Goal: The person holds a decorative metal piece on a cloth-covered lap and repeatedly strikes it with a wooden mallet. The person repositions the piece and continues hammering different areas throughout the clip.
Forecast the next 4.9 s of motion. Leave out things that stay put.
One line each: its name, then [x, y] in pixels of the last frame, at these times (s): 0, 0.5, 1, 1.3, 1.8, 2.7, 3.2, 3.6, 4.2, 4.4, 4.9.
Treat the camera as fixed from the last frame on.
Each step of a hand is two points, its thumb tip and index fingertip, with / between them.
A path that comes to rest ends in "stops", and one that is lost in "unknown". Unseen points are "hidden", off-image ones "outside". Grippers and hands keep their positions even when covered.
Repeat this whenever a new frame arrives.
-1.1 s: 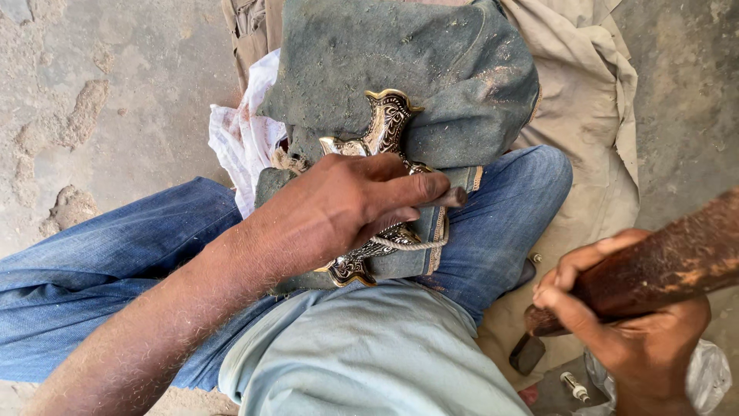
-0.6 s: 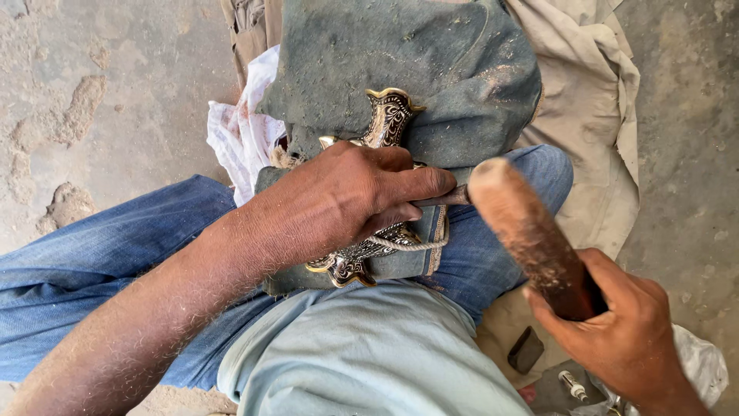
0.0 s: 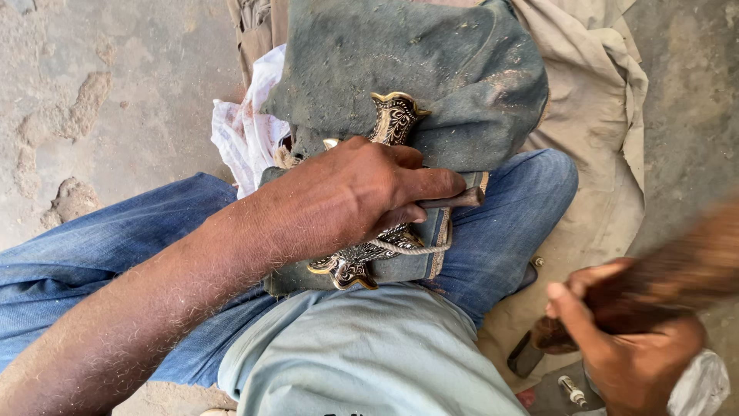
wooden mallet stick: [658, 283] [601, 244] [640, 253] [534, 264] [578, 243] [610, 219] [537, 229] [652, 246] [639, 247] [627, 210] [542, 174]
metal chisel: [441, 201] [440, 202] [439, 207] [442, 208] [432, 163] [448, 197] [447, 201] [447, 203] [444, 188] [435, 172] [440, 179]
left hand: [428, 221]/[467, 184] [432, 217]/[469, 184] [432, 220]/[475, 195] [431, 210]/[474, 199] [423, 194]/[443, 145] [430, 215]/[467, 181] [433, 216]/[476, 186] [433, 220]/[484, 194] [432, 208]/[465, 168] [422, 199]/[445, 155] [422, 205]/[453, 160]
right hand: [553, 286]/[572, 280] [535, 295]/[560, 281] [536, 301]/[560, 283] [517, 305]/[540, 298] [537, 278]/[559, 236] [552, 259]/[570, 246] [543, 264]/[562, 253] [543, 263]/[569, 250] [530, 266]/[556, 263] [546, 254]/[569, 244] [548, 236]/[571, 211]

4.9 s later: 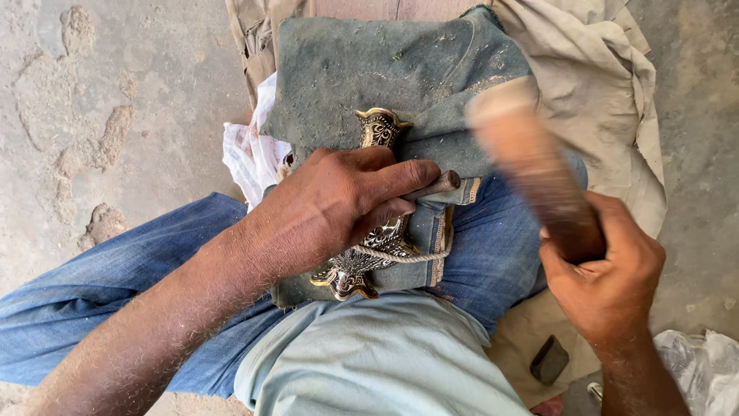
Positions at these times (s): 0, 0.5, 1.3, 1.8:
wooden mallet stick: [537, 176] [535, 173] [658, 194] [657, 239]
right hand: [549, 238]/[569, 211] [545, 237]/[565, 209] [560, 239]/[574, 225] [563, 244]/[579, 233]

